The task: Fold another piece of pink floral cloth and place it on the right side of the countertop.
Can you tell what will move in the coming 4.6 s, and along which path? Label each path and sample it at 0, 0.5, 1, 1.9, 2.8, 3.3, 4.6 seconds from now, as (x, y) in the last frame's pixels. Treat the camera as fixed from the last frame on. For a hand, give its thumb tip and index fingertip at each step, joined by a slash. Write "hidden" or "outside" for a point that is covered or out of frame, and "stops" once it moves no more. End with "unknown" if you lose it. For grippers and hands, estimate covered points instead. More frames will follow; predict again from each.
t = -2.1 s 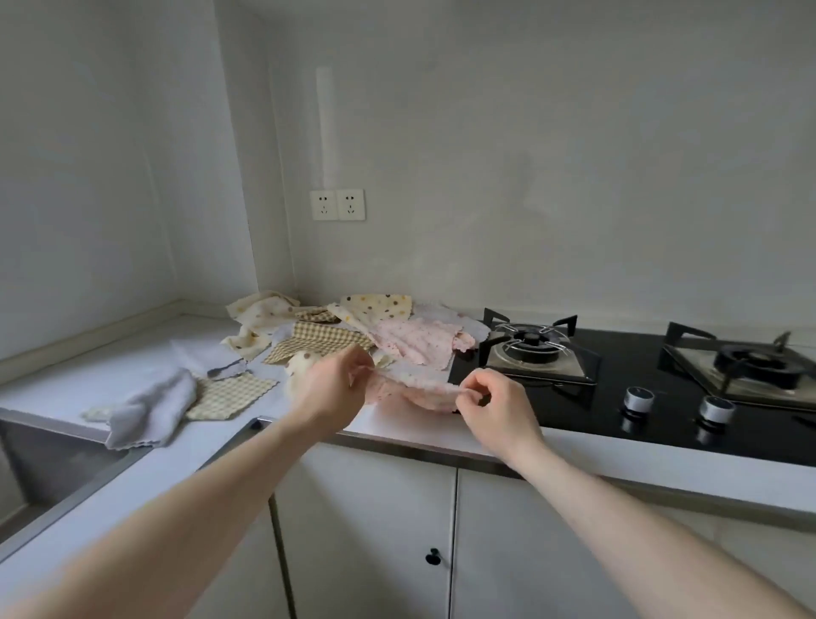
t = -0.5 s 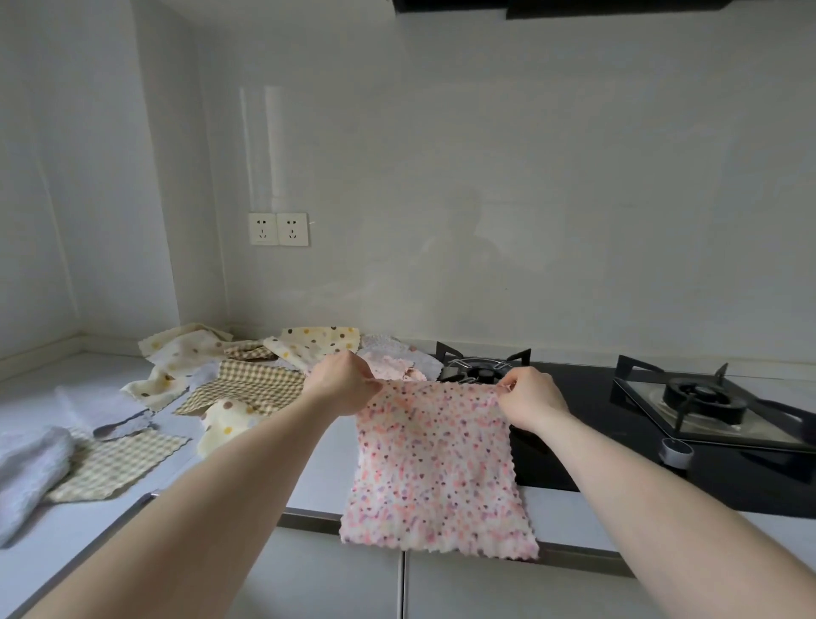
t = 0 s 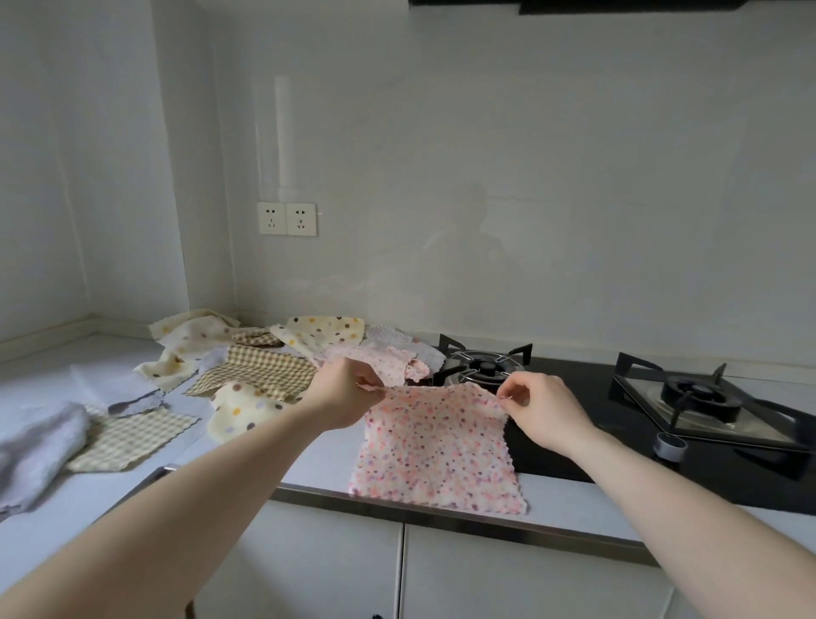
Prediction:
pink floral cloth: (437, 449) (436, 474) (431, 475) (445, 451) (410, 450) (408, 450) (409, 437)
left hand: (382, 390)/(381, 390) (372, 464)/(364, 465) (365, 436)/(356, 451) (376, 418)/(371, 417) (369, 425)/(368, 420) (387, 427)/(373, 408) (380, 441)/(379, 445)
right hand: (502, 400)/(501, 403) (512, 479)/(509, 482) (515, 477)/(518, 487) (514, 428)/(521, 417) (409, 402)/(411, 384) (430, 415)/(445, 407) (455, 445)/(438, 444)

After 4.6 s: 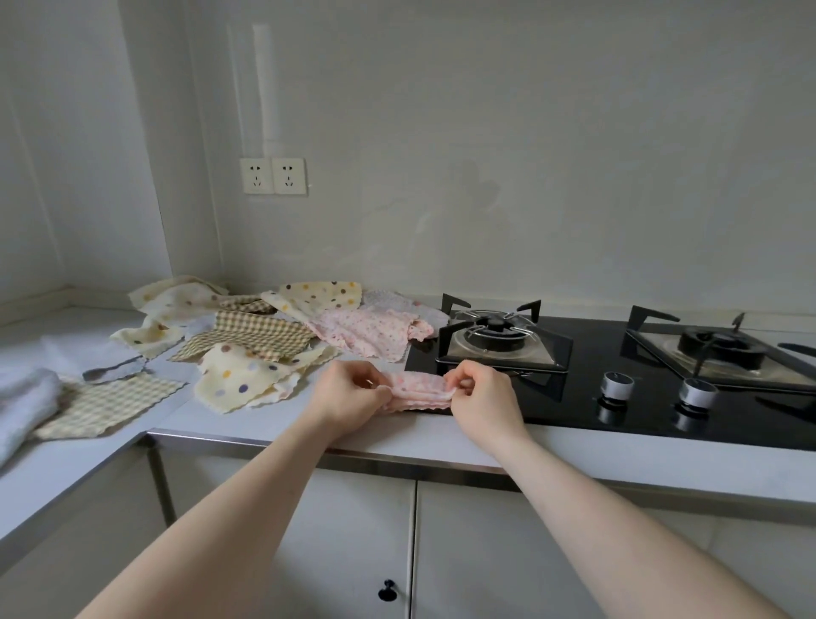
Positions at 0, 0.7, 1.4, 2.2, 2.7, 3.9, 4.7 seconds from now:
pink floral cloth: (418, 391) (417, 393) (415, 389) (470, 343) outside outside outside
left hand: (386, 396)/(385, 399) (399, 381)/(383, 388) (392, 387)/(385, 385) (436, 359)/(412, 365) (629, 347)/(632, 343) outside outside
right hand: (468, 398)/(449, 397) (442, 393)/(445, 386) (445, 394)/(444, 380) (500, 352)/(492, 350) outside outside outside

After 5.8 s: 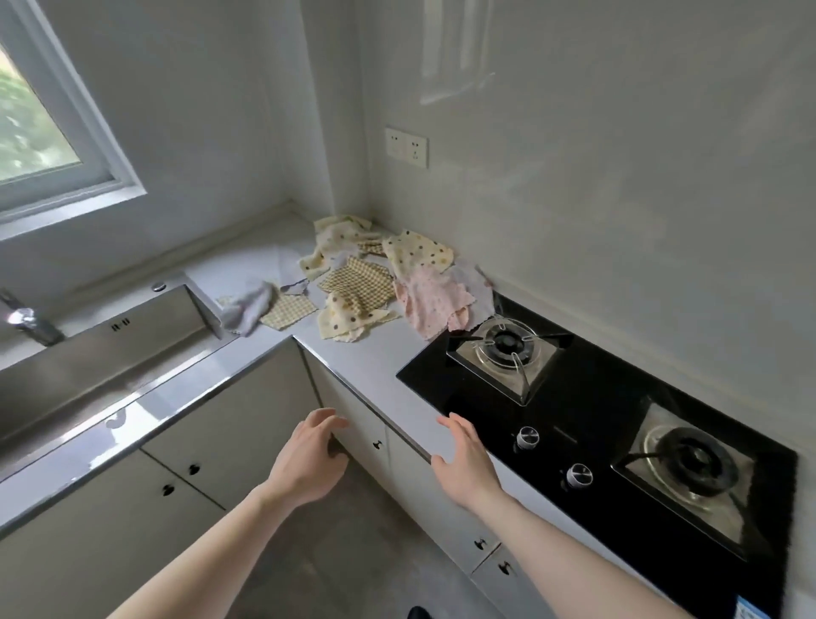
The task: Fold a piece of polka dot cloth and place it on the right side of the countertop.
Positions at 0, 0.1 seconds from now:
left hand: (336, 459)/(352, 427) (316, 443)/(328, 411)
right hand: (442, 457)/(443, 421) (419, 437)/(418, 404)

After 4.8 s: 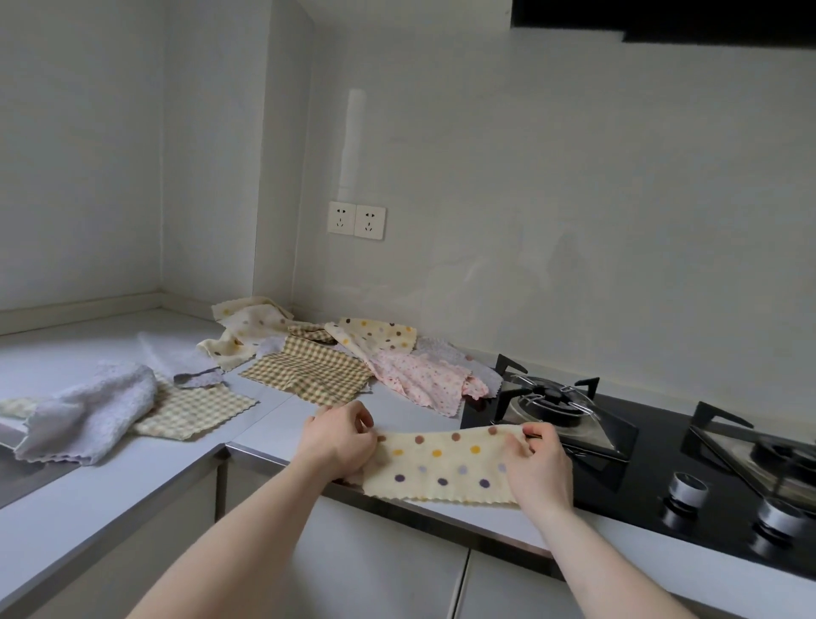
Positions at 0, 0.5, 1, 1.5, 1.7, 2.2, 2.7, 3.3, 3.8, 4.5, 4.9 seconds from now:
cream polka dot cloth: (442, 466) (441, 457) (445, 466) (412, 462) (401, 461) (396, 460) (397, 460) (399, 453) (407, 437) stops
left hand: (367, 432)/(371, 426) (369, 426)/(371, 427) (369, 420)/(367, 417) (365, 427)/(373, 424) (357, 417)/(366, 418) (383, 425)/(370, 413) (374, 427)/(376, 420) (372, 424)/(382, 422) (374, 421)/(383, 420) (395, 421)/(372, 442) (387, 419)/(369, 406)
right hand: (515, 437)/(519, 431) (505, 401)/(510, 394) (521, 437)/(526, 443) (422, 400)/(429, 392) (394, 400)/(398, 392) (427, 423)/(442, 422) (424, 442)/(432, 435) (440, 440)/(431, 430) (446, 436)/(434, 427) (431, 434)/(440, 450) (430, 436)/(438, 421)

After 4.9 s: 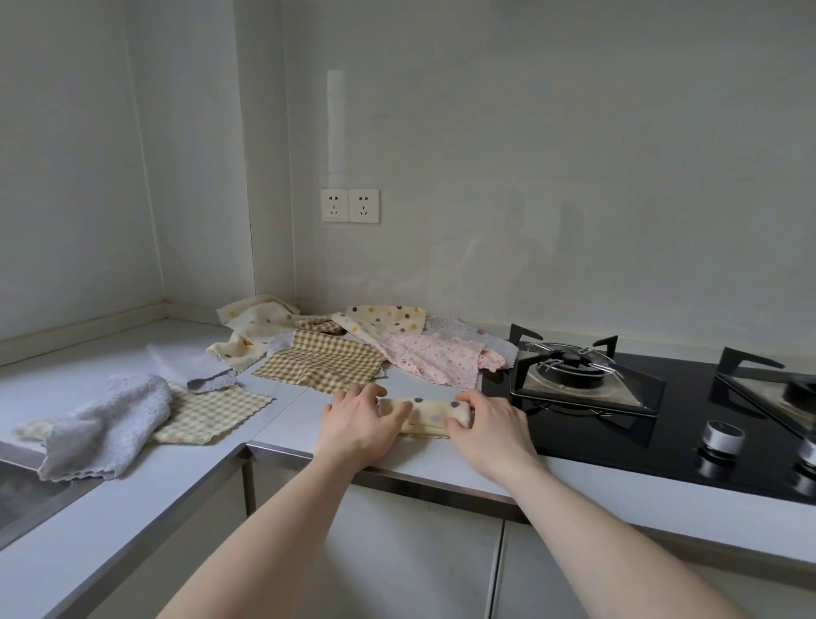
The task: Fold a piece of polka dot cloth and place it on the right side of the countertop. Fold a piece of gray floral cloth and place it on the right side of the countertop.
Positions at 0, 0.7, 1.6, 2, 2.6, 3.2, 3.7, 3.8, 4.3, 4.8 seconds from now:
cream polka dot cloth: (426, 416) (429, 407) (634, 176) outside outside outside outside outside hidden hidden
left hand: (404, 400)/(384, 390) (394, 414)/(394, 395) (504, 345)/(482, 355) outside outside outside outside outside (406, 383)/(404, 363) (149, 388)/(162, 382)
right hand: (449, 412)/(456, 396) (450, 416)/(453, 402) (588, 353)/(600, 372) outside outside outside outside outside (567, 341)/(526, 324) (391, 311)/(373, 298)

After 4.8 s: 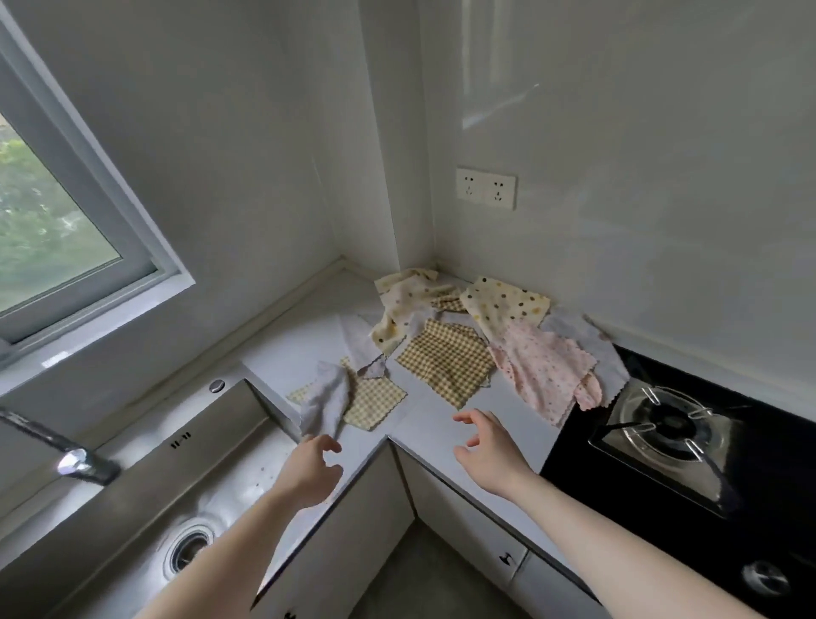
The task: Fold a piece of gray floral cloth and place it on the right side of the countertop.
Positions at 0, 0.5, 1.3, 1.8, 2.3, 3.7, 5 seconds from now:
gray floral cloth: (325, 400) (325, 395) (329, 402) (333, 432) (431, 526) (440, 537) (500, 481)
left hand: (331, 466)/(337, 448) (319, 437)/(324, 427) (316, 430)/(319, 422) (319, 444)/(319, 453) (415, 509)/(408, 506) (430, 493)/(432, 506) (438, 467)/(442, 472)
right hand: (456, 443)/(452, 416) (428, 415)/(426, 395) (420, 435)/(431, 407) (418, 498)/(437, 459) (421, 524)/(422, 500) (444, 549)/(440, 545) (545, 514)/(541, 509)

